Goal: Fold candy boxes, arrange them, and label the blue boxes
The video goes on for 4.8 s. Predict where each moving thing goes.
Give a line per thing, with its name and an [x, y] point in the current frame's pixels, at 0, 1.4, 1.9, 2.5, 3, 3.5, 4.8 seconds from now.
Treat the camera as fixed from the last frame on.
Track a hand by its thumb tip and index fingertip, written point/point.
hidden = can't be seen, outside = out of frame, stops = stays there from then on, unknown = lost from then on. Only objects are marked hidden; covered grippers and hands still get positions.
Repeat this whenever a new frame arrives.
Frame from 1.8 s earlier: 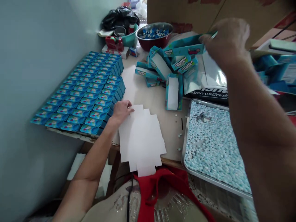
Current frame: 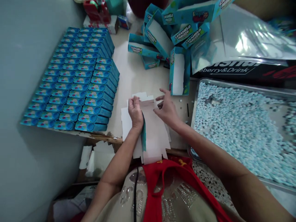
turquoise candy display box: [154, 131] [155, 138] [156, 139] [155, 139] [148, 108] [145, 116] [143, 118]
left hand: [135, 95]/[139, 100] [138, 116]/[146, 114] [141, 115]/[144, 106] [141, 113]/[143, 111] [155, 124]/[150, 116] [148, 116]/[146, 121] [150, 129]/[146, 127]
right hand: [157, 110]/[159, 90] [146, 115]/[148, 116] [147, 116]/[148, 114] unknown

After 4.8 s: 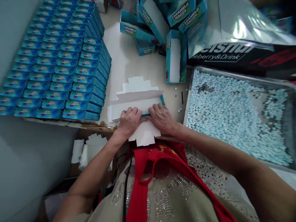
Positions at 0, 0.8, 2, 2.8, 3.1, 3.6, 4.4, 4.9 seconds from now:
turquoise candy display box: [138, 106] [147, 110] [137, 107] [139, 110] [141, 113] [147, 120] [146, 125] [146, 127]
left hand: [145, 117]/[141, 116] [139, 115]/[140, 118] [132, 116]/[129, 112] [140, 125]/[133, 124] [143, 101]/[138, 91] [139, 106]/[140, 94] [136, 102]/[139, 98] [139, 108]/[138, 105]
right hand: [148, 116]/[151, 114] [157, 132]/[151, 122] [138, 115]/[136, 112] [151, 115]/[148, 117] [161, 106]/[156, 99] [160, 107]/[160, 95] [154, 106]/[147, 99] [152, 105]/[148, 106]

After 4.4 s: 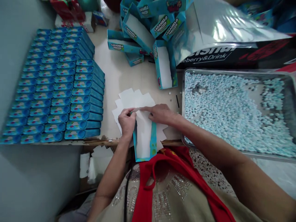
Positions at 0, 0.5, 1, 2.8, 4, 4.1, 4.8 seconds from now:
turquoise candy display box: [145, 134] [145, 137] [142, 140] hidden outside stops
left hand: [133, 113]/[135, 109] [136, 119]/[135, 116] [133, 122]/[132, 118] [127, 103]/[121, 97] [124, 105]/[116, 92] [123, 110]/[119, 98] [132, 119]/[135, 102]
right hand: [151, 114]/[143, 108] [149, 115]/[145, 115] [146, 115]/[141, 112] unknown

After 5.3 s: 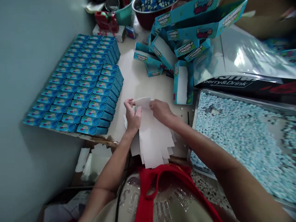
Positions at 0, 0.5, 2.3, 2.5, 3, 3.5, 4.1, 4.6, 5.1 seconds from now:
turquoise candy display box: [154, 133] [151, 135] [144, 124] [144, 123] stops
left hand: [140, 106]/[135, 101] [137, 106]/[135, 108] [151, 122]/[151, 113] [156, 139]/[154, 135] [151, 128]/[145, 135] [150, 128]/[144, 134] [150, 136]/[147, 128] [149, 133]/[145, 131] [148, 131]/[142, 130]
right hand: [153, 107]/[148, 108] [156, 113]/[152, 106] [151, 100]/[153, 101] [161, 111]/[167, 111] [164, 131]/[159, 128] [164, 126]/[162, 127] [161, 132]/[158, 131] [160, 131]/[161, 131] [161, 134]/[160, 129]

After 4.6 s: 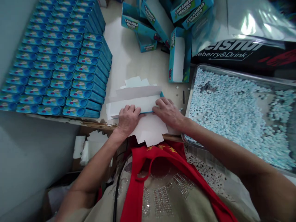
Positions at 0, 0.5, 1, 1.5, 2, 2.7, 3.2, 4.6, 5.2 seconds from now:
turquoise candy display box: [136, 104] [136, 103] [138, 102] [137, 103] [135, 102] [135, 103] [137, 112] [138, 118] [141, 118]
left hand: [143, 115]/[138, 114] [142, 113]/[136, 113] [143, 114]/[138, 113] [143, 114]/[137, 113] [141, 114]/[139, 114] [127, 94]/[131, 96] [130, 117]/[128, 120] [116, 113]/[119, 109] [117, 110]/[118, 109]
right hand: [154, 111]/[155, 112] [155, 115]/[154, 110] [161, 114]/[157, 110] [163, 111]/[156, 113] [159, 114]/[153, 109] [151, 105]/[146, 106] [136, 116]/[131, 116] [128, 112]/[128, 108] [124, 106]/[126, 105]

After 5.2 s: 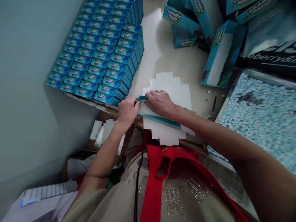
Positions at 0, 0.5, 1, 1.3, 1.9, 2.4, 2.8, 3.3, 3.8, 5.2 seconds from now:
turquoise candy display box: [161, 115] [161, 117] [161, 118] [162, 117] [167, 110] [167, 119] [168, 123] [169, 123] [171, 125] [170, 127]
left hand: [139, 103]/[139, 102] [139, 101]/[138, 101] [138, 99]/[138, 100] [139, 97]/[138, 98] [175, 103]/[176, 94] [164, 97]/[165, 93] [160, 106]/[162, 95] [159, 105]/[160, 95] [163, 103]/[166, 101] [164, 100]/[165, 101]
right hand: [147, 100]/[147, 99] [144, 98]/[144, 99] [144, 96]/[146, 98] [143, 96]/[142, 98] [180, 129]/[180, 121] [183, 108]/[184, 100] [180, 109]/[178, 102] [181, 108]/[178, 100] [185, 103]/[178, 102] [176, 103]/[174, 103]

